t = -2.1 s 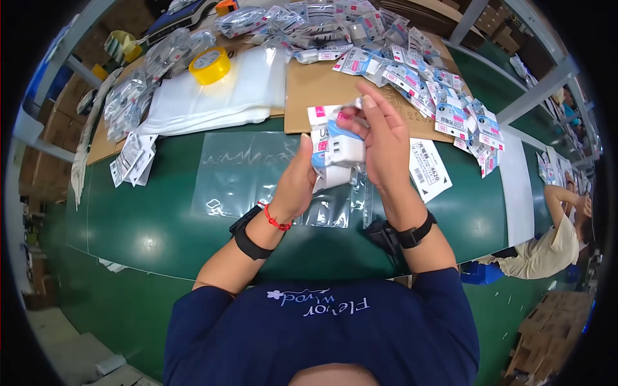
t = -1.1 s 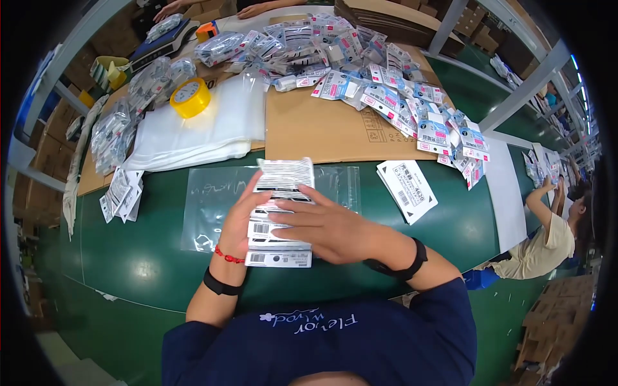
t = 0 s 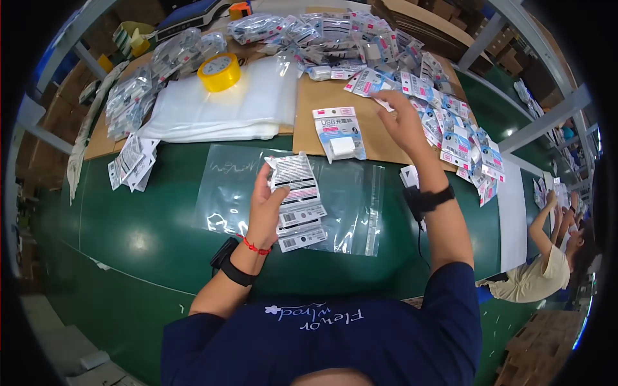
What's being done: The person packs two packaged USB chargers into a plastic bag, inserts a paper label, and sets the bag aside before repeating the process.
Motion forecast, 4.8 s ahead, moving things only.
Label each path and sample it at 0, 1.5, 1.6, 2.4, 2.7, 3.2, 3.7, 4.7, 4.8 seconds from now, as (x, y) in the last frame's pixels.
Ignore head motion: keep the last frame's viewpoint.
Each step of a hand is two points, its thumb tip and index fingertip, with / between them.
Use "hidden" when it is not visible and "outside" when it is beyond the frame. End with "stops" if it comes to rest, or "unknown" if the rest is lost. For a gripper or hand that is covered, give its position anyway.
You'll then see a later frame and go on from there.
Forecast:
clear plastic zip bag: (285, 200) (288, 202) (288, 203) (301, 210) (298, 216) (294, 209) (303, 211) (321, 217) (328, 217)
bunch of packaged USB chargers: (296, 201) (417, 184) (409, 201) (382, 242) (358, 236) (334, 223) (296, 216) (251, 187) (252, 185)
left hand: (286, 188)/(275, 161) (353, 194)/(344, 188) (350, 202)/(342, 195) (359, 217)/(357, 213) (373, 243)/(373, 236) (373, 285)/(381, 275) (383, 305)/(381, 299) (310, 221)/(301, 185) (313, 218)/(303, 183)
right hand: (371, 112)/(371, 91) (430, 166)/(423, 155) (415, 182)/(408, 173) (374, 226)/(367, 220) (361, 228)/(352, 215) (342, 208)/(333, 203) (323, 215)/(319, 200) (395, 198)/(396, 204) (398, 124)/(395, 122)

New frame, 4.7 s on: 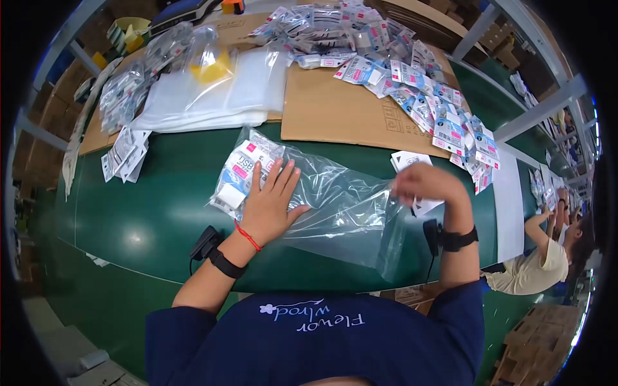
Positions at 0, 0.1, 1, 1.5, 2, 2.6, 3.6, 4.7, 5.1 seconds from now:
clear plastic zip bag: (314, 203) (322, 203) (322, 212) (322, 212) (322, 212) (322, 212) (322, 212) (317, 212) (297, 212)
bunch of packaged USB chargers: hidden hidden (324, 111) (280, 164) (293, 171) (353, 169) (371, 199) (385, 258) (333, 219)
left hand: (306, 209)/(296, 173) (308, 207)/(298, 171) (290, 164)/(302, 152) (277, 162)/(285, 152) (283, 168)/(291, 156) (339, 172)/(332, 140) (372, 196)/(367, 173) (381, 243)/(381, 239) (387, 263)/(388, 259)
right hand: (392, 187)/(393, 194) (395, 113)/(392, 111) (326, 138)/(326, 112) (395, 119)/(401, 105) (403, 119)/(411, 105) (385, 157)/(371, 137) (390, 185)/(392, 164) (372, 227)/(364, 217) (335, 208)/(326, 201)

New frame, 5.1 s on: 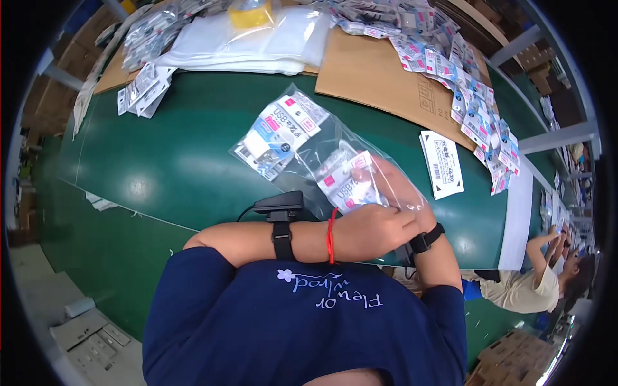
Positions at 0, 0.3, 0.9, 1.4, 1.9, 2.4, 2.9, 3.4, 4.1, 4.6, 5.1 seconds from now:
clear plastic zip bag: (323, 159) (334, 159) (329, 161) (308, 151) (306, 154) (319, 158) (327, 156) (331, 152) (328, 152) (332, 148) (334, 159)
bunch of packaged USB chargers: (350, 180) (329, 143) (325, 134) (308, 132) (291, 119) (275, 131) (285, 126) (296, 121) (296, 120) (294, 120) (279, 111)
left hand: (399, 235)/(402, 230) (402, 253)/(407, 247) (394, 254)/(404, 246) (402, 244)/(411, 234) (401, 254)/(406, 244) (254, 91)/(262, 94) (265, 88)/(280, 95) (273, 80)/(298, 90) (273, 77)/(283, 83) (282, 65)/(298, 76) (319, 126)/(319, 88)
right hand: (355, 170)/(345, 162) (344, 129)/(340, 124) (344, 124)/(332, 120) (325, 144)/(320, 146) (316, 123)/(308, 120) (315, 133)/(308, 116) (306, 122)/(319, 103) (324, 115)/(334, 101) (319, 130)/(318, 136) (330, 115)/(325, 118) (357, 148)/(353, 131)

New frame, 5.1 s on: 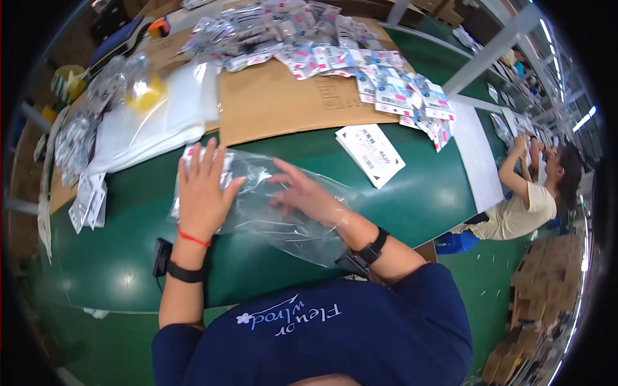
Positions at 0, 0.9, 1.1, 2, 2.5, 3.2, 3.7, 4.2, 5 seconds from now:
bunch of packaged USB chargers: hidden hidden hidden (208, 183) (220, 139) (256, 151) (260, 186) (237, 195) (227, 165)
left hand: (238, 180)/(223, 145) (304, 226)/(300, 192) (306, 221)/(301, 185) (195, 185)/(210, 168) (209, 151)/(231, 133) (256, 170)/(258, 144) (223, 173)/(253, 156) (205, 179)/(215, 147) (201, 154)/(195, 129)
right hand: (281, 183)/(273, 167) (338, 103)/(351, 83) (334, 98)/(340, 79) (284, 97)/(278, 85) (244, 144)/(225, 121) (284, 114)/(282, 96) (276, 192)/(252, 177) (360, 80)/(340, 51) (267, 181)/(252, 141)

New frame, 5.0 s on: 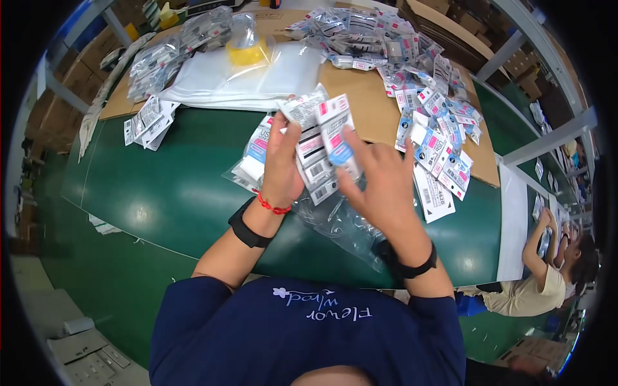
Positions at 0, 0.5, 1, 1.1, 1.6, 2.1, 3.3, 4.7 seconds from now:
clear plastic zip bag: (314, 201) (314, 201) (314, 201) (329, 194) (334, 193) (332, 197) (313, 194) (328, 208)
bunch of packaged USB chargers: (319, 145) (329, 153) (452, 145) (446, 159) (408, 248) (378, 225) (338, 208) (313, 185)
left hand: (301, 124)/(300, 101) (314, 132)/(318, 109) (379, 232)/(369, 221) (374, 231)/(367, 224) (372, 227)/(373, 224) (380, 253)/(379, 246) (383, 278)/(382, 291) (361, 184)/(368, 182)
right hand: (347, 174)/(350, 134) (371, 153)/(377, 125) (462, 154)/(452, 144) (463, 160)/(455, 151) (416, 242)/(409, 229) (386, 217)/(377, 208) (361, 210)/(359, 215) (426, 142)/(428, 118)

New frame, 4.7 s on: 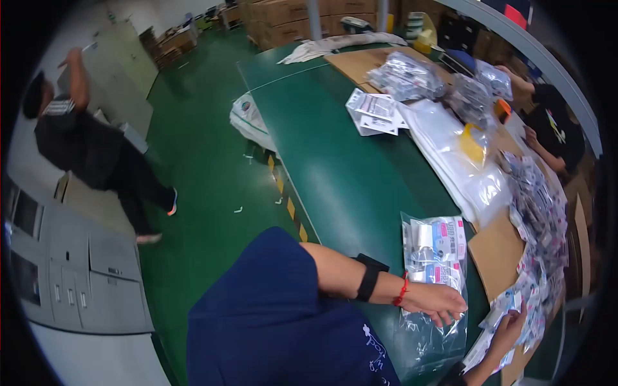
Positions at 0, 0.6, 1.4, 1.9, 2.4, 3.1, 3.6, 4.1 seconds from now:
clear plastic zip bag: (434, 289) (434, 289) (434, 289) (434, 289) (434, 289) (429, 294) (438, 301) (433, 291)
bunch of packaged USB chargers: hidden hidden (455, 269) (471, 276) (480, 318) (488, 365) (425, 373) (436, 317)
left hand: (463, 306)/(463, 308) (456, 302)/(462, 302) (451, 268)/(456, 263) (471, 273)/(478, 258) (476, 314)/(480, 305) (423, 351)/(427, 341) (437, 355)/(436, 350) (416, 368)/(423, 368)
right hand: (506, 318)/(522, 303) (484, 314)/(506, 297) (477, 276)/(496, 259) (503, 293)/(511, 275) (492, 324)/(507, 309) (496, 370)/(499, 359) (434, 360)/(439, 343) (450, 314)/(452, 299)

